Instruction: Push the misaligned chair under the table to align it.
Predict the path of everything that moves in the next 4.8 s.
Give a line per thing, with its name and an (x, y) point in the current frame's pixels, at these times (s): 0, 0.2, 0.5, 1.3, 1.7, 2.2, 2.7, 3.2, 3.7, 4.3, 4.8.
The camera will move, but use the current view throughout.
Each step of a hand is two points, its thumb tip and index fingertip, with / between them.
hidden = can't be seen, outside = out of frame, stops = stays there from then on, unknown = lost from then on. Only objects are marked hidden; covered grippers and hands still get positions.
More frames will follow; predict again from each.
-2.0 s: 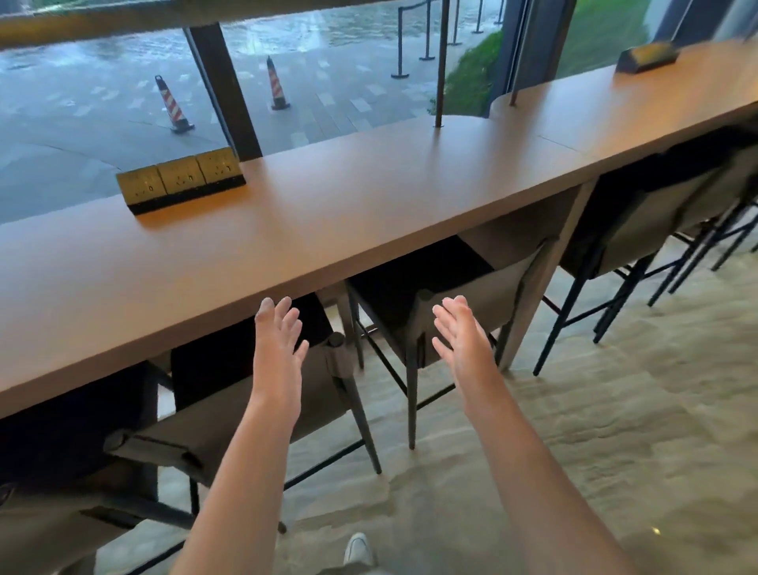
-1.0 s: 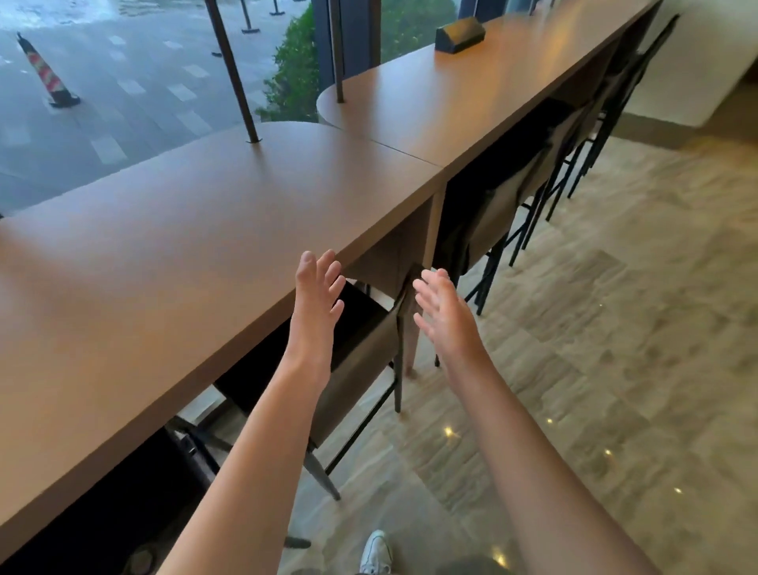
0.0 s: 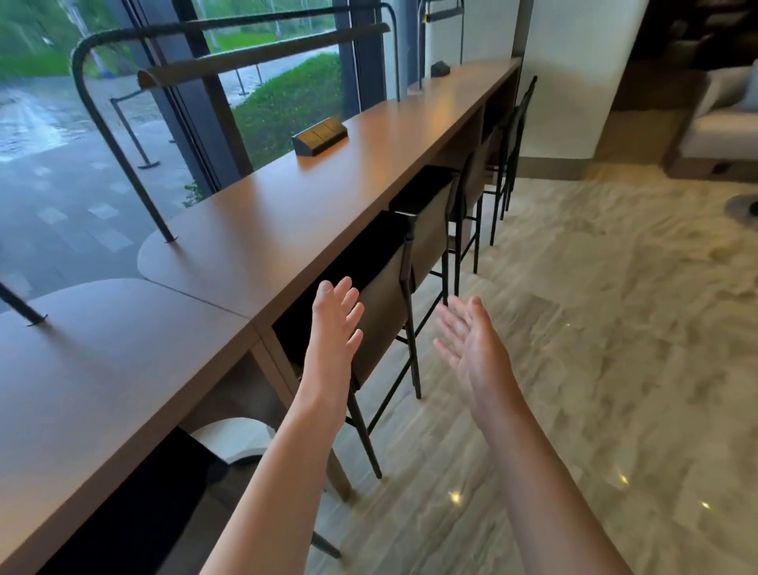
left hand: (330, 287)/(351, 270) (361, 249)/(377, 243) (387, 201)/(402, 202) (448, 175)/(450, 182) (407, 194)/(402, 198) (398, 165)/(392, 172) (402, 157)/(394, 168) (428, 174)/(424, 185) (423, 203)/(421, 212) (433, 204)/(431, 200) (438, 205)/(439, 206)
right hand: (471, 297)/(445, 293) (475, 269)/(455, 268) (476, 218)/(463, 223) (506, 165)/(492, 173) (462, 172)/(447, 181) (433, 158)/(423, 169) (434, 150)/(424, 162) (445, 161)/(439, 173) (441, 186)/(441, 198) (446, 185)/(441, 189) (451, 181)/(448, 189)

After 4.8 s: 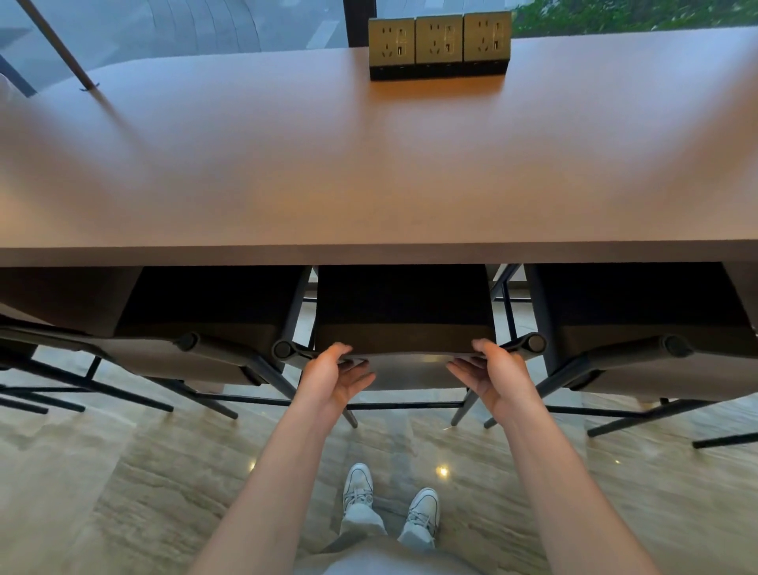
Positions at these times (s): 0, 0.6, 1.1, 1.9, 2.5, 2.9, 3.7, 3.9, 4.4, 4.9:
left hand: (352, 351)/(355, 352) (334, 352)/(329, 349) (335, 357)/(335, 353) (340, 351)/(336, 347) (332, 345)/(335, 350) (319, 357)/(333, 351) (198, 328)/(253, 301) (206, 336)/(269, 304) (420, 406)/(483, 359) outside
right hand: (470, 344)/(469, 342) (508, 329)/(509, 332) (513, 343)/(515, 347) (518, 340)/(516, 343) (518, 342)/(503, 348) (449, 353)/(454, 353) (315, 362)/(333, 328) (346, 378)/(364, 341) (680, 550)/(636, 450) outside

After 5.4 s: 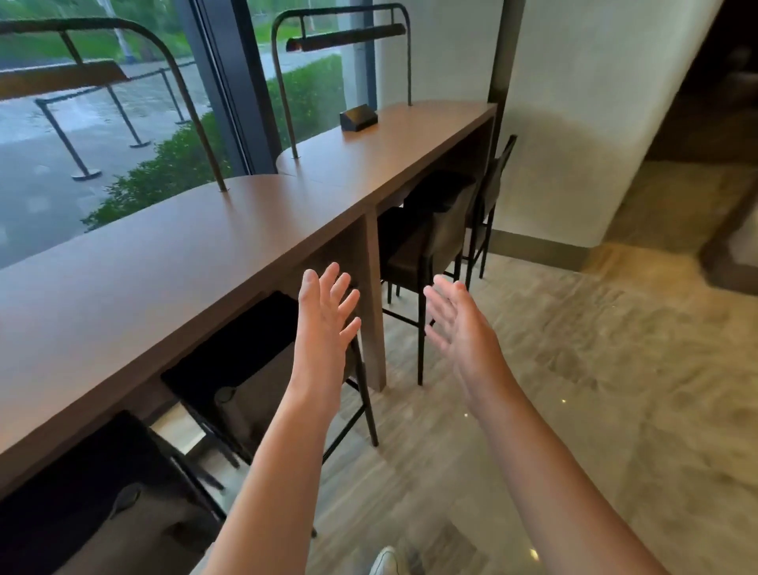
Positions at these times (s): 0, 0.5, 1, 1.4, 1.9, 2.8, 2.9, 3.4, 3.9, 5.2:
left hand: (318, 274)/(341, 256) (418, 202)/(435, 205) (505, 177)/(514, 182) (530, 152)/(534, 158) (542, 129)/(548, 133) (561, 105)/(556, 115) (557, 106)/(552, 115) (529, 103)/(521, 111) (512, 98)/(504, 101) (501, 146)/(508, 155)
right hand: (454, 283)/(435, 273) (502, 222)/(496, 222) (570, 189)/(560, 193) (588, 165)/(575, 170) (591, 135)/(584, 142) (589, 112)/(578, 120) (584, 110)/(573, 116) (546, 99)/(534, 108) (531, 95)/(521, 98) (513, 135)/(517, 140)

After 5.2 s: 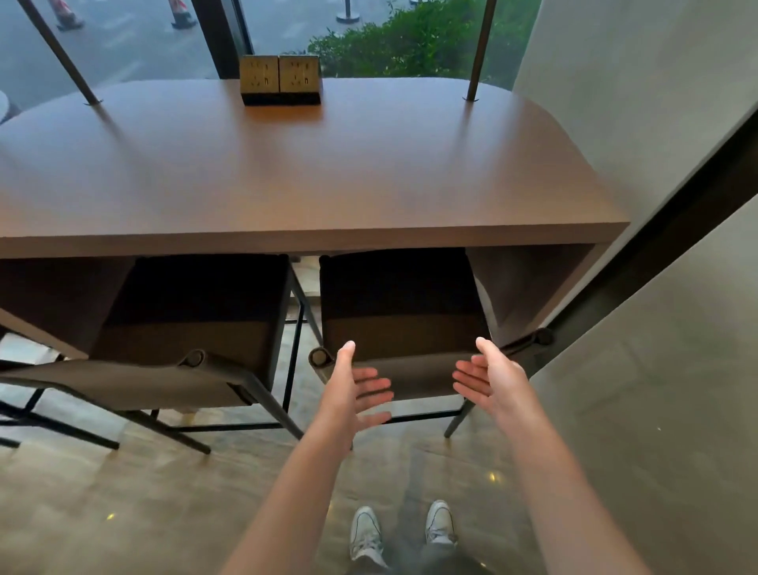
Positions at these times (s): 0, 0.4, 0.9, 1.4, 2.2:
dark bar chair with brown backrest: (409, 341) (409, 341) (414, 342) (420, 342) (434, 341)
left hand: (355, 344)/(379, 372) (387, 345)/(384, 355) (391, 359)/(395, 351) (391, 362)/(397, 356) (370, 347)/(378, 351)
right hand: (472, 342)/(467, 361) (499, 331)/(492, 343) (504, 345)/(496, 339) (504, 349)/(499, 343) (496, 341)/(487, 350)

